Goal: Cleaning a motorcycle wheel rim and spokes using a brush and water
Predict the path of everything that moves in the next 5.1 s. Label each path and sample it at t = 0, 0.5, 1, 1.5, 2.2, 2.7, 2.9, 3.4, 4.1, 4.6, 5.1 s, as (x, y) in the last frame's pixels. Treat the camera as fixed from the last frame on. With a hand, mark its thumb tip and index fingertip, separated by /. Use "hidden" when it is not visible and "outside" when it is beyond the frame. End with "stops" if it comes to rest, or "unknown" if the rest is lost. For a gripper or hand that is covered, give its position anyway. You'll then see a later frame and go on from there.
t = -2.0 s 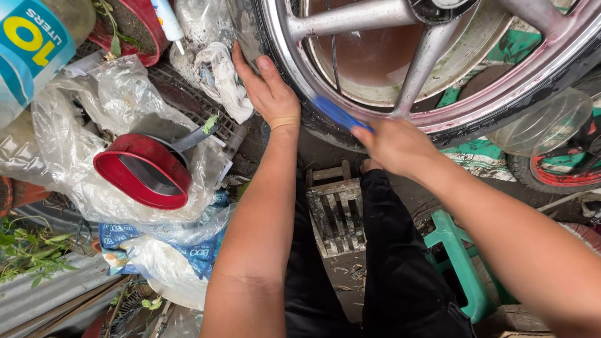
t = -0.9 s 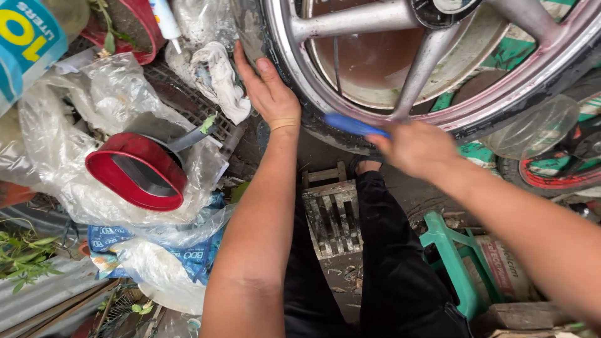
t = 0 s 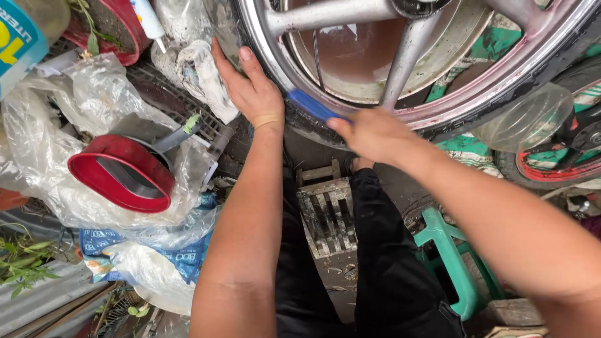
blue scrub brush: (324, 113) (345, 109) (338, 103) (363, 116) (419, 116) (343, 111) (395, 118) (341, 118) (318, 175) (289, 157) (275, 149)
dirty brown rag: hidden hidden hidden hidden hidden hidden hidden hidden (560, 32) (369, 90) (354, 62)
silver five-spoke motorcycle wheel: (423, 2) (422, 2) (420, 0) outside (420, 16) outside outside stops
left hand: (241, 53)/(211, 40) (249, 50)/(211, 44) (249, 48)/(211, 42) (248, 52)/(212, 47) (250, 51)/(212, 42) (247, 47)/(211, 42) (268, 69)/(230, 65) (348, 122)/(346, 119) (319, 176)/(322, 164) (291, 161)/(298, 148) (279, 152)/(282, 141)
right hand: (327, 120)/(362, 147) (344, 112)/(382, 143) (341, 108)/(375, 138) (363, 118)/(402, 144) (413, 120)/(446, 135) (353, 120)/(366, 136) (413, 154)/(406, 133) (388, 124)/(380, 106) (570, 50)/outside (366, 74)/(390, 51) (365, 80)/(380, 59)

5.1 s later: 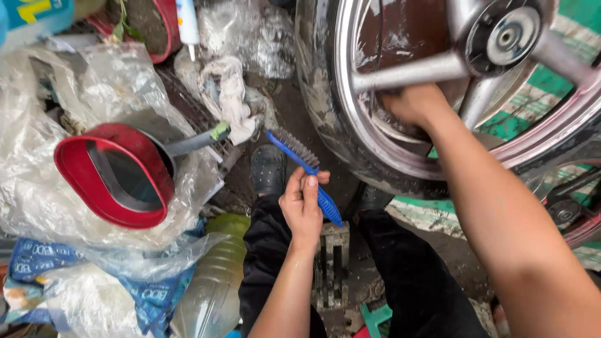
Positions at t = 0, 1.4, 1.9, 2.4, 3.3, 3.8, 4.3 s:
blue scrub brush: (306, 173) (301, 165) (298, 163) (296, 157) (298, 170) (296, 173) (292, 172)
dirty brown rag: (387, 105) (440, 62) (450, 41) outside (373, 96) (380, 68) (369, 32)
left hand: (311, 176)/(314, 165) (306, 172)/(310, 162) (302, 168)/(305, 157) (300, 164)/(305, 156) (301, 177)/(306, 168) (299, 178)/(305, 170) (295, 177)/(301, 167)
right hand: (397, 122)/(411, 107) outside outside (378, 24)/outside (392, 91)/(381, 72) (378, 67)/(377, 31) (366, 45)/(372, 21)

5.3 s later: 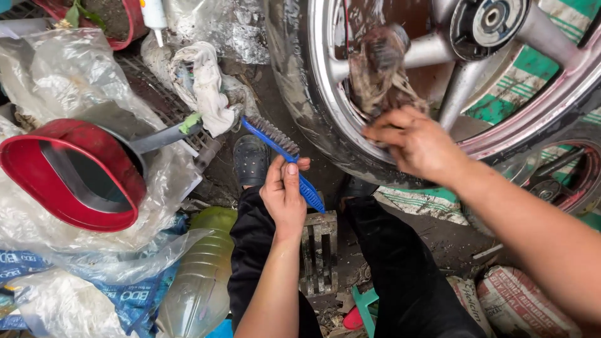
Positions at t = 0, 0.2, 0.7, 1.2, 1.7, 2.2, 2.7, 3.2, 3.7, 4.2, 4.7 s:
blue scrub brush: (285, 159) (287, 158) (288, 160) (288, 161) (285, 162) (280, 161) (293, 162) (367, 100) (352, 67) (343, 46) (393, 22)
dirty brown rag: (383, 75) (391, 85) (381, 84) (378, 74) (463, 99) (557, 86) (565, 131) (571, 174) (390, 99) (377, 89) (383, 77)
left hand: (290, 163)/(294, 153) (290, 163)/(294, 152) (293, 166)/(295, 154) (292, 167)/(292, 155) (289, 172)/(291, 159) (283, 166)/(286, 154) (315, 163)/(300, 151) (389, 129)/(384, 125) (349, 25)/(341, 22) (353, 32)/(356, 31) (411, 17)/(401, 45)
right hand: (392, 143)/(367, 137) (404, 149)/(386, 139) (379, 151)/(364, 145) (365, 133)/(349, 125) (531, 168)/(515, 154) (470, 28)/(466, 56) unknown

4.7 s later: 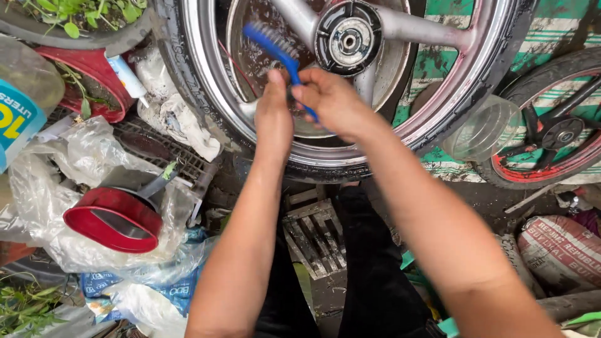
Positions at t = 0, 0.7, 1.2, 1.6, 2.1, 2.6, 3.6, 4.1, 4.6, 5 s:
blue scrub brush: (285, 64) (349, 122) (343, 145) (257, 123) (279, 137) (295, 147) (305, 154) (298, 146) (279, 131) (276, 132)
dirty brown rag: (297, 104) (286, 94) stops
silver five-spoke motorcycle wheel: (348, 39) (342, 39) (348, 45) (349, 48) (349, 54) (351, 56) (348, 55) (351, 52) (351, 54) (348, 50)
left hand: (279, 71)/(297, 80) (253, 118)/(190, 104) (198, 70)/(158, 58) (200, 90)/(167, 74) (203, 89)/(170, 74) (204, 88)/(173, 73) stops
right hand: (297, 89)/(293, 83) (362, 148)/(360, 132) (365, 168)/(351, 144) (282, 148)/(273, 127) (302, 159)/(296, 138) (309, 160)/(322, 155) (314, 165)/(327, 164) (318, 162)/(325, 159) (307, 152)/(308, 147) (307, 155)/(307, 152)

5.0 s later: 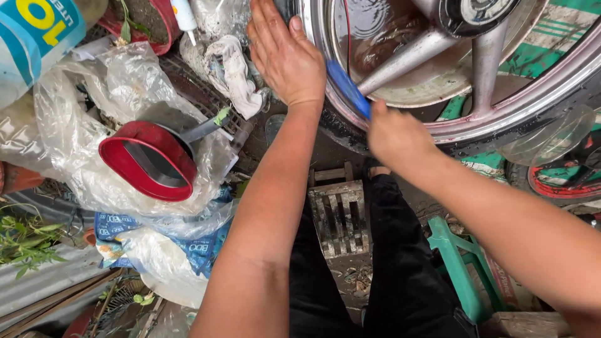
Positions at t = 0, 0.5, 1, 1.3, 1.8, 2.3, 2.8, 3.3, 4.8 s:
blue scrub brush: (352, 94) (334, 57) (333, 62) (366, 114) (348, 101) (337, 103) (342, 111) (343, 97) (427, 136)
silver five-spoke motorcycle wheel: (477, 5) (474, 11) (472, 12) (470, 15) (472, 20) (471, 19) (469, 16) (471, 18) (464, 24)
left hand: (291, 24)/(259, 0) (290, 26)/(259, 3) (286, 28)/(252, 7) (279, 37)/(248, 13) (292, 35)/(256, 10) (295, 34)/(258, 12) (299, 29)/(255, 7) (292, 30)/(256, 5) (282, 35)/(251, 14)
right hand: (384, 125)/(380, 123) (367, 106)/(360, 92) (370, 110)/(361, 97) (392, 138)/(395, 132) (374, 133)/(376, 130) (369, 140)/(366, 135) (374, 145)/(371, 140) (381, 137)/(370, 130) (467, 155)/(456, 143)

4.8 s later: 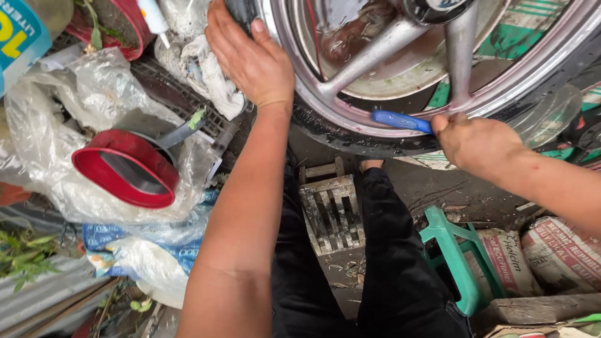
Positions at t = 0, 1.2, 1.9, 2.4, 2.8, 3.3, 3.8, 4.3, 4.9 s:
blue scrub brush: (411, 123) (382, 118) (415, 138) (390, 140) (354, 130) (371, 135) (413, 140) (424, 140) (483, 120)
silver five-spoke motorcycle wheel: (439, 2) (442, 8) (439, 14) (437, 19) (437, 13) (436, 9) (433, 18) (431, 12) (430, 13)
left hand: (250, 23)/(216, 2) (252, 19)/outside (252, 22)/(219, 6) (255, 17)/(227, 5) (262, 17)/(218, 0) (271, 14)/outside (274, 14)/(216, 1) (272, 13)/(214, 1) (268, 14)/(213, 3)
right hand: (451, 141)/(440, 129) (422, 128)/(400, 115) (434, 151)/(446, 152) (398, 150)/(411, 152) (366, 142)/(380, 146) (381, 145)/(391, 145) (415, 143)/(433, 145) (428, 145)/(448, 152) (494, 122)/(522, 135)

